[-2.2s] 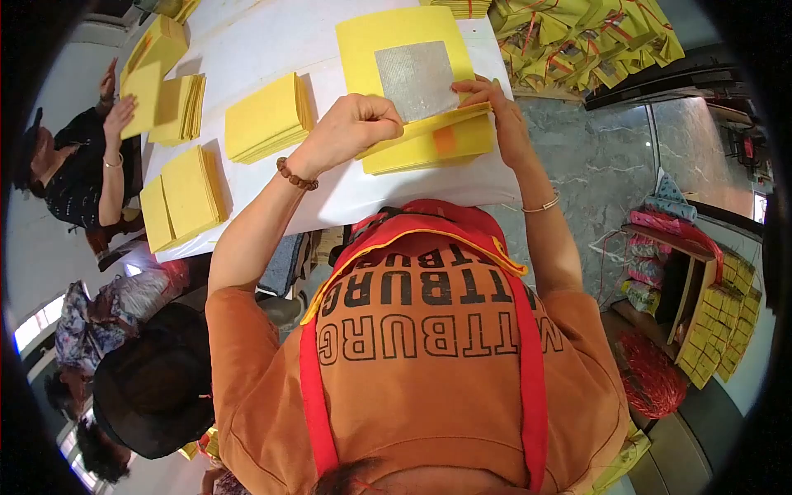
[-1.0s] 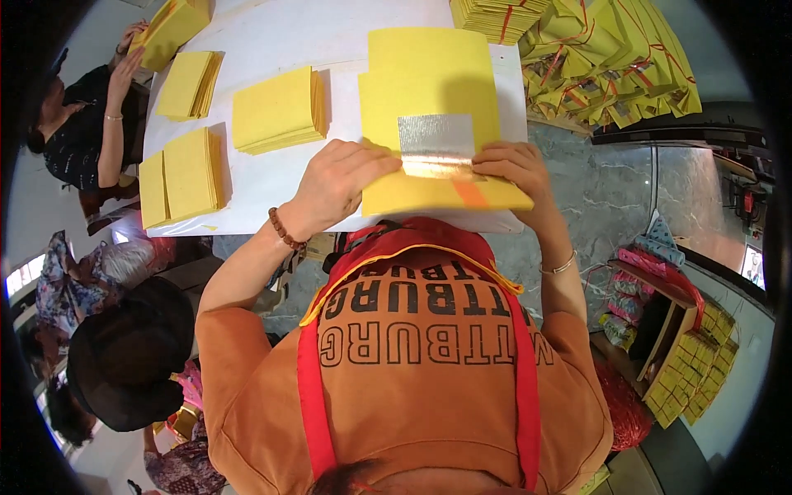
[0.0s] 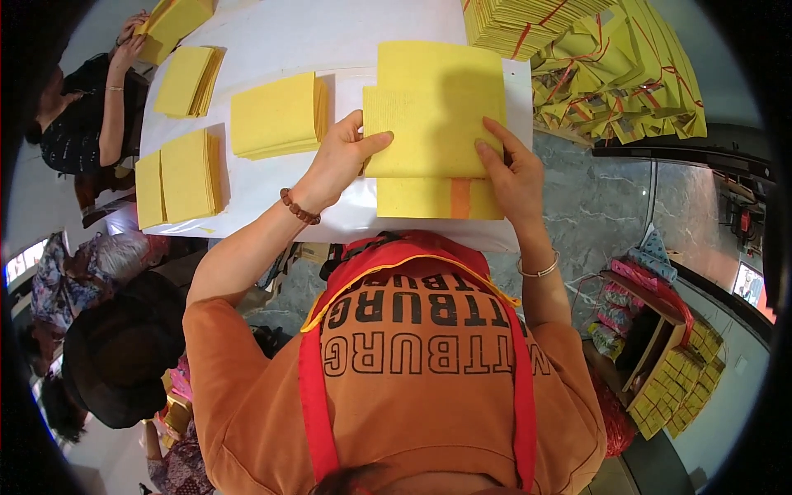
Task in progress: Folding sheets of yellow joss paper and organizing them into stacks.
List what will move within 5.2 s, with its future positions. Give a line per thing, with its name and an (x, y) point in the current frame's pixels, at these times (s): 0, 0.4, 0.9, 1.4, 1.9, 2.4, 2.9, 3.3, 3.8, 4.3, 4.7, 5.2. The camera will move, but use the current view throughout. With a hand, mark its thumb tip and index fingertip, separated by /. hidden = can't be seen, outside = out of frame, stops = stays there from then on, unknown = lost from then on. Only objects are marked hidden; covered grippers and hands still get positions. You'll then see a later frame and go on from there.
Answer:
yellow joss paper sheet with silver foil: (433, 132) (433, 132) (436, 130) (432, 128) (428, 132) (429, 121) (273, 116) (284, 115) (286, 116) (269, 112) stops
left hand: (392, 128)/(395, 126) (381, 128)/(373, 113) (450, 163)/(453, 124) (430, 154)/(442, 118) (427, 134)/(427, 88) (429, 148)/(447, 116) (264, 130)/(277, 102) (282, 140)/(289, 111) (299, 151)/(290, 113) (324, 144)/(316, 97) (425, 203)/(437, 174) (421, 161)/(414, 158)
right hand: (479, 147)/(484, 124) (479, 143)/(484, 120) (475, 146)/(483, 123) (420, 163)/(442, 101) (422, 166)/(438, 109) (524, 108)/(526, 65) (533, 142)/(542, 113) (512, 149)/(515, 121) (495, 152)/(499, 129) (475, 156)/(479, 148) (483, 159)/(478, 162) (498, 156)/(481, 142)

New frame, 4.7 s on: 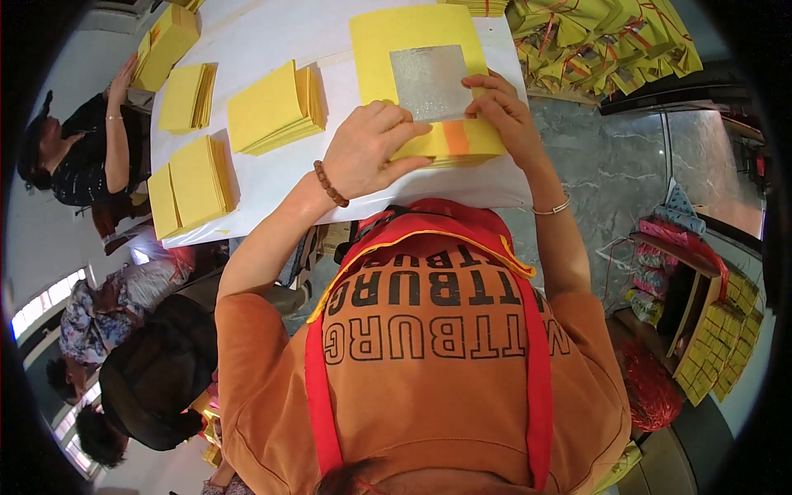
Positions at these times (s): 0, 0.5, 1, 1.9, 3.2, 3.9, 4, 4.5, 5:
yellow joss paper sheet with silver foil: (421, 82) (424, 78) (428, 78) (419, 89) (418, 91) (420, 91) (421, 92) (404, 89) (280, 107)
left hand: (422, 158)/(428, 127) (410, 118)/(405, 119) (379, 120)/(389, 95) (375, 121)/(378, 109) (438, 118)/(435, 81) (436, 131)/(428, 74) (438, 134)/(429, 74) (407, 101)/(412, 76) (283, 130)/(284, 99)
right hand: (474, 108)/(470, 113) (488, 102)/(469, 93) (470, 111)/(468, 87) (475, 95)/(477, 70) (454, 95)/(466, 54) (427, 132)/(424, 77) (428, 127)/(424, 72) (525, 42)/(527, 9) (523, 81)/(510, 61)

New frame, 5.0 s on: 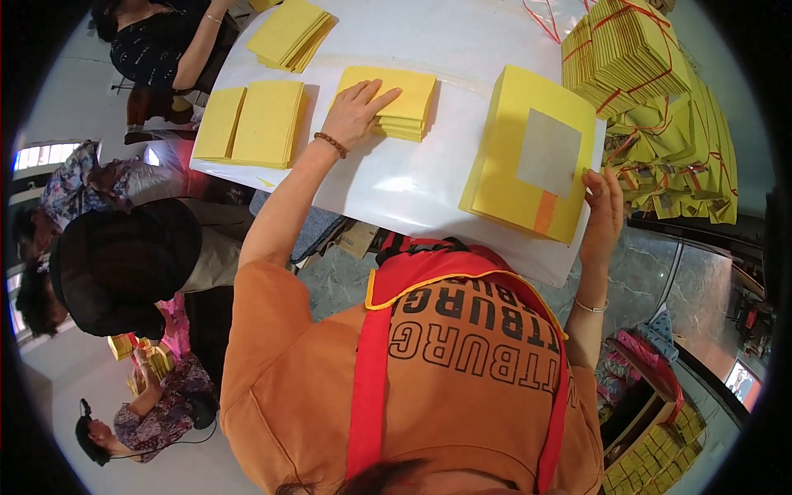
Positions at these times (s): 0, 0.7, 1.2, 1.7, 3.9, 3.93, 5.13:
left hand: (378, 116)/(396, 89) (378, 126)/(402, 99) (502, 219)/(523, 198) (511, 199)/(505, 194) (493, 146)/(486, 132) (493, 143)/(487, 125) (517, 180)/(545, 158)
right hand: (607, 190)/(603, 167) (558, 199)/(561, 186) (554, 202)/(555, 193) (566, 193)/(556, 190) (564, 188)/(572, 169) (564, 188)/(572, 169) (533, 177)/(550, 137)

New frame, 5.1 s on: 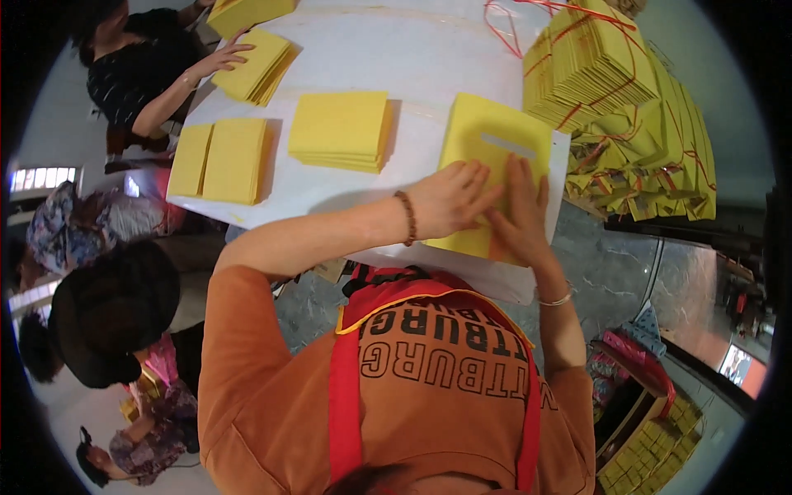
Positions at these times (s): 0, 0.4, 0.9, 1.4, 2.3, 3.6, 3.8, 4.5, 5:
yellow joss paper sheet with silver foil: (493, 183) (454, 153) (344, 128) (346, 138) (338, 123) stops
yellow joss paper sheet with silver foil: hidden hidden (489, 178) (489, 178) (490, 179) (496, 178) (495, 176) (485, 214) (486, 188)
left hand: (472, 210)/(499, 185) (427, 166)/(449, 135) (331, 147)/(352, 124) (353, 174)/(355, 138) (454, 251)/(477, 223) (460, 213)/(449, 219) (458, 208)/(451, 213) (418, 219)/(447, 222) (443, 183)/(443, 183)
right hand: (489, 205)/(506, 162) (581, 202)/(596, 176) (540, 217)/(545, 193) (530, 222)/(532, 205) (509, 218)/(512, 209) (548, 215)/(519, 205) (544, 220)/(519, 205) (516, 252)/(514, 241) (520, 211)/(531, 191)

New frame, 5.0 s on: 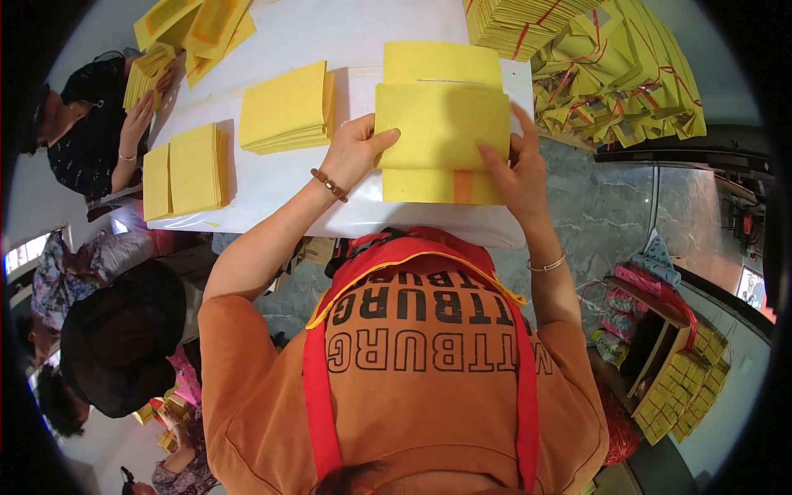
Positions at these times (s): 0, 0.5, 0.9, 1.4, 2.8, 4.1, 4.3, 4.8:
yellow joss paper sheet with silver foil: (443, 127) (440, 126) (437, 121) (444, 128) (420, 102) (309, 104) (300, 111) (314, 113)
left hand: (397, 132)/(399, 134) (396, 125)/(390, 135) (385, 121)/(374, 118) (452, 162)/(459, 119) (404, 119)/(430, 86) (298, 118)/(277, 81) (282, 119)/(259, 114) (284, 119)/(291, 117)
right hand: (485, 143)/(494, 120) (479, 134)/(488, 115) (475, 128)/(485, 111) (480, 135)/(493, 116) (548, 106)/(565, 74) (307, 111)/(346, 93) (309, 118)/(351, 101) (320, 123)/(348, 106)

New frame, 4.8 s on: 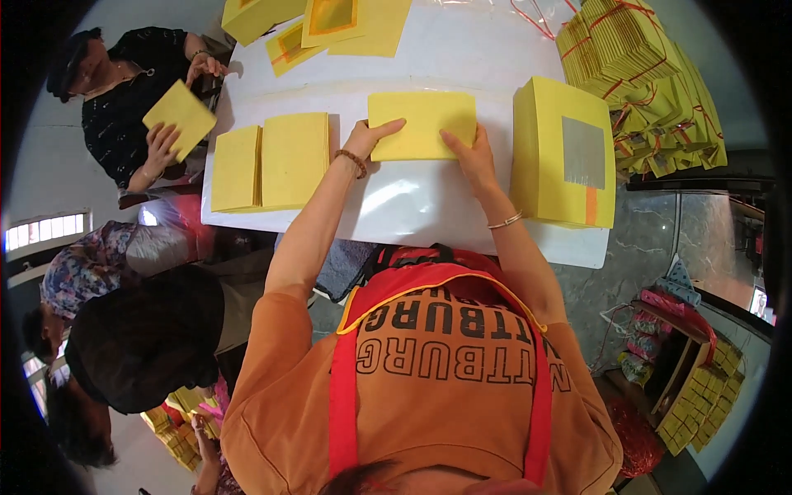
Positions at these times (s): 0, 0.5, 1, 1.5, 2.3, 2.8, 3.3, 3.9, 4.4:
stack of folded yellow joss paper: (422, 126) (426, 132) (427, 164) (423, 167) (423, 178) (421, 180) (430, 186) (444, 142) (433, 146)
left hand: (403, 123)/(399, 124) (407, 149)/(379, 120) (409, 208)/(373, 141) (410, 199)/(377, 149) (411, 211)/(375, 148) (408, 215)/(378, 151) (407, 189)/(400, 157) (361, 135)/(385, 118) (397, 136)/(388, 113)
right hand: (443, 134)/(461, 122) (450, 156)/(480, 125) (531, 158)/(495, 134) (493, 134)/(458, 125) (457, 175)/(470, 134) (445, 225)/(475, 146) (455, 203)/(472, 159) (483, 158)/(454, 156) (473, 154)/(441, 153)

